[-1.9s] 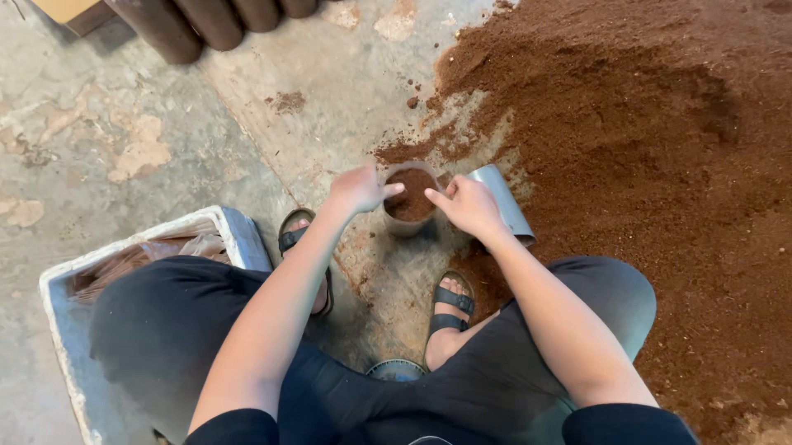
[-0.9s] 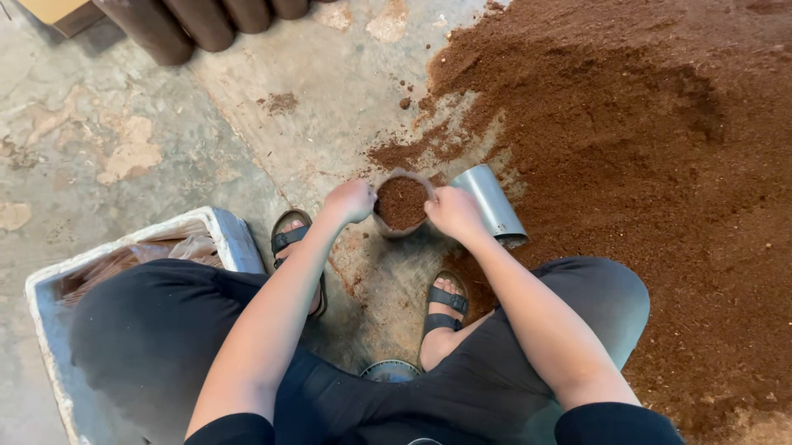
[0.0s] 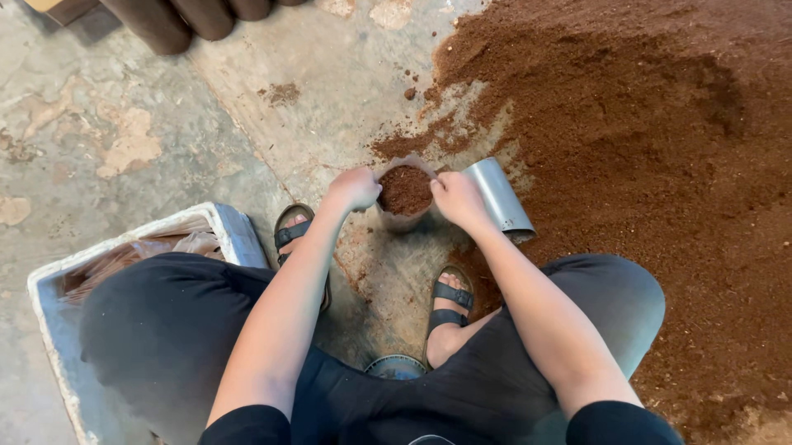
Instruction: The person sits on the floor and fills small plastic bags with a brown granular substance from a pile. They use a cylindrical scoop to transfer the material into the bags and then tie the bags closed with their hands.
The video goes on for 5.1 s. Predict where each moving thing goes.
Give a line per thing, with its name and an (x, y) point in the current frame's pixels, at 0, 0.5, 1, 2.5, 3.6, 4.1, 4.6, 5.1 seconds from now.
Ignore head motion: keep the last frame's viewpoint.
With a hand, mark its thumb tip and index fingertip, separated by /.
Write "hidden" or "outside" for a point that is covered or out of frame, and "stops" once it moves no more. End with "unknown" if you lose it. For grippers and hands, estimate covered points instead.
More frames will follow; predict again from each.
clear plastic bag of brown granules: (405, 194) (415, 188) (402, 208) (422, 178) (424, 190) (411, 203) (407, 213) (409, 215)
left hand: (379, 189)/(374, 200) (401, 177)/(381, 169) (373, 195)/(369, 202) (393, 163)/(386, 174) (396, 182)/(389, 189) (388, 211)/(383, 204) (397, 205)/(383, 211) (399, 214)/(398, 205)
right hand: (430, 185)/(438, 200) (440, 189)/(462, 203) (430, 222)/(435, 232) (452, 175)/(457, 194) (458, 184)/(463, 209) (433, 200)/(436, 212) (435, 242)/(454, 232) (403, 255)/(410, 176)

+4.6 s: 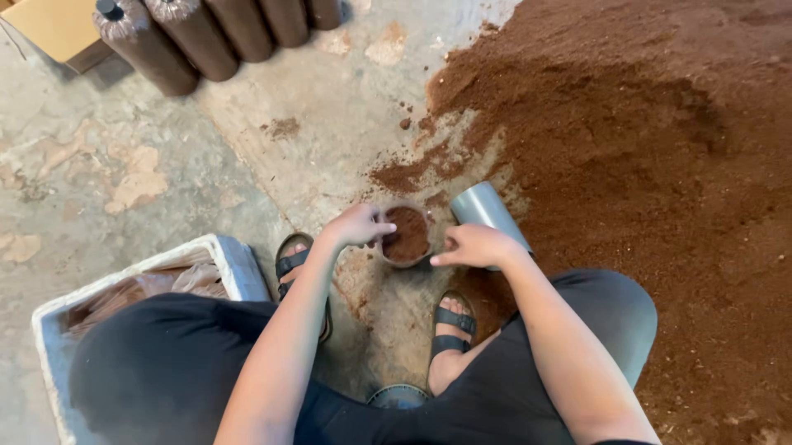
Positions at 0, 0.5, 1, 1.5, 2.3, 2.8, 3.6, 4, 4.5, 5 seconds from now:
left hand: (395, 228)/(380, 234) (397, 237)/(395, 228) (404, 235)/(401, 231) (412, 233)/(410, 226) (396, 205)/(402, 196) (396, 207)/(404, 194) (397, 209)/(406, 202) (379, 191)/(398, 203) (418, 199)/(413, 207) (407, 198)/(407, 201)
right hand: (432, 263)/(452, 253) (402, 277)/(406, 199) (393, 267)/(407, 200) (391, 251)/(401, 194) (395, 230)/(392, 216) (400, 227)/(395, 213) (403, 223)/(400, 206) (461, 203)/(447, 200) (417, 204)/(413, 205) (420, 204)/(414, 202)

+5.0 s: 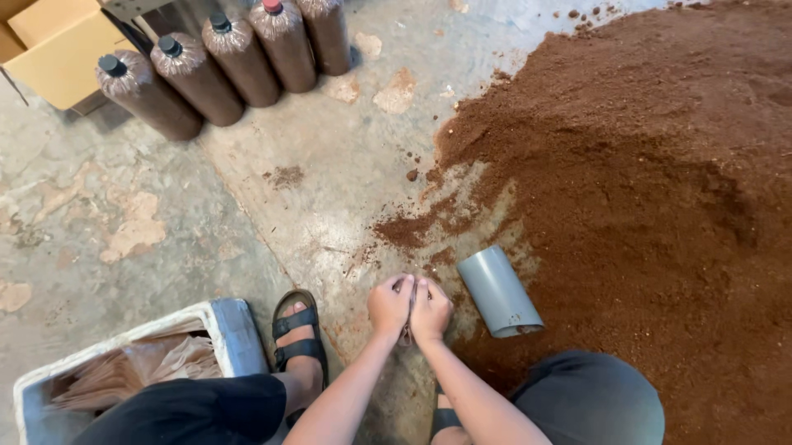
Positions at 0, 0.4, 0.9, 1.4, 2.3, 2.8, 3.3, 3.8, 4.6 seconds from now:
clear plastic bag of brown granules: (410, 311) (411, 310) (413, 313) (412, 316) (415, 305) (413, 297) (407, 292) (405, 300) (412, 303)
left hand: (411, 276)/(411, 276) (414, 271)/(413, 274) (420, 288)/(413, 276) (404, 312)/(386, 294) (395, 294)/(384, 297) (403, 300)/(402, 288) (410, 295)/(406, 296) (427, 316)/(415, 284) (424, 304)/(422, 299)
right hand: (423, 281)/(417, 277) (424, 278)/(417, 275) (428, 272)/(430, 271) (416, 310)/(438, 312) (441, 294)/(448, 312) (401, 340)/(421, 261) (410, 296)/(402, 262) (403, 286)/(401, 272) (411, 293)/(401, 267)

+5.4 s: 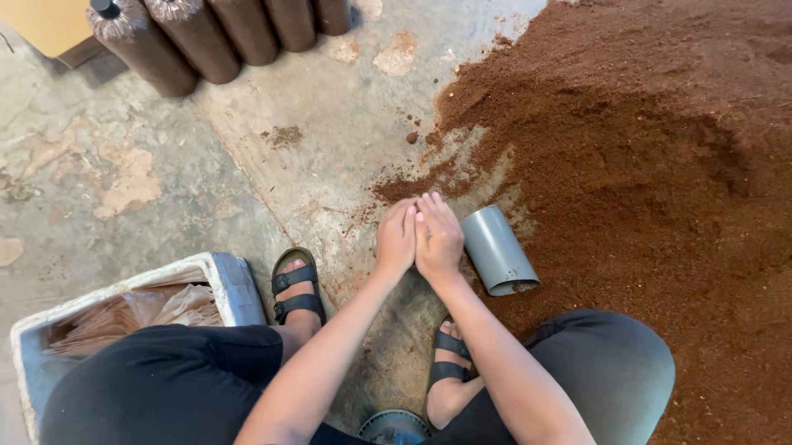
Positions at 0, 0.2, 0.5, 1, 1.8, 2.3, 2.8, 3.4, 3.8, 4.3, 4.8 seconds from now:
clear plastic bag of brown granules: (415, 241) (402, 259) (408, 244) (395, 241) (398, 235) (399, 241) (401, 247) (396, 245) (397, 239) (394, 259) (398, 254)
left hand: (414, 209)/(422, 201) (398, 235)/(405, 222) (388, 223)/(393, 209) (386, 209)/(389, 219) (380, 198)/(387, 203) (400, 242)/(395, 237) (414, 245)/(406, 243) (403, 249)/(397, 243) (395, 207)/(396, 198) (388, 232)/(395, 219) (394, 220)/(391, 231)
right hand: (416, 217)/(416, 201) (400, 240)/(401, 222) (434, 217)/(423, 202) (412, 211)/(403, 214) (414, 204)/(411, 205) (380, 277)/(404, 206) (397, 245)/(401, 213) (400, 248)/(395, 211) (395, 214)/(390, 203) (391, 240)/(391, 223) (400, 219)/(396, 235)

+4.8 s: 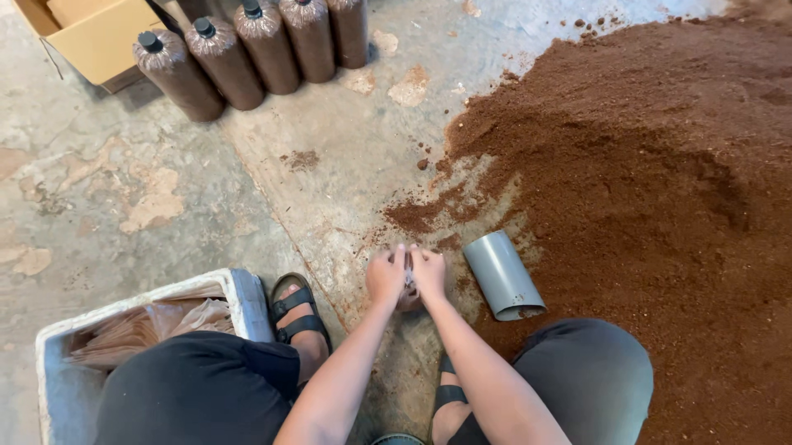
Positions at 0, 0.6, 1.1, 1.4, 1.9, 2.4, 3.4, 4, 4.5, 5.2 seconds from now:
clear plastic bag of brown granules: (408, 279) (406, 281) (405, 280) (407, 285) (400, 279) (401, 285) (401, 284) (411, 279) (423, 271) (419, 269)
left hand: (406, 246)/(402, 257) (400, 248)/(398, 253) (392, 267)/(399, 261) (400, 292)/(404, 271) (403, 311)/(401, 265) (408, 282)/(403, 281) (396, 249)/(404, 246) (404, 250)/(416, 250) (401, 239)/(408, 243) (407, 242)/(404, 244)
right hand: (411, 245)/(407, 261) (415, 246)/(410, 257) (433, 267)/(416, 253) (415, 326)/(422, 243) (395, 291)/(405, 251) (396, 290)/(396, 261) (396, 266)/(393, 253) (407, 266)/(405, 252) (451, 235)/(436, 229) (431, 239)/(422, 241)

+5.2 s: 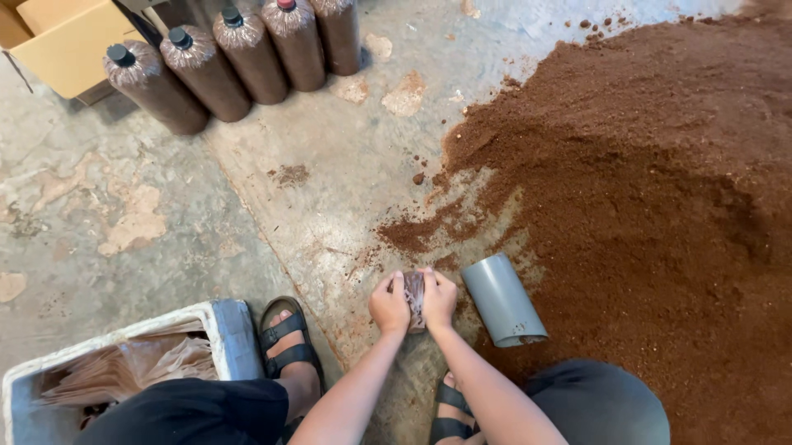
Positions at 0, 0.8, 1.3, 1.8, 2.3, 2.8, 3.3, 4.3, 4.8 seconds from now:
clear plastic bag of brown granules: (415, 300) (412, 305) (412, 312) (409, 310) (414, 315) (407, 308) (400, 319) (409, 316) (409, 328)
left hand: (401, 272)/(398, 272) (402, 280)/(404, 276) (411, 302)/(403, 300) (418, 323)/(415, 298) (411, 319)/(414, 316) (396, 281)/(407, 276) (396, 285)/(404, 283) (404, 282)/(403, 291) (402, 352)/(407, 316)
right hand: (427, 267)/(417, 268) (431, 274)/(422, 274) (395, 349)/(421, 279) (413, 318)/(419, 280) (410, 314)/(405, 284) (400, 297)/(398, 280) (394, 311)/(397, 287) (415, 281)/(411, 284) (414, 377)/(416, 287)

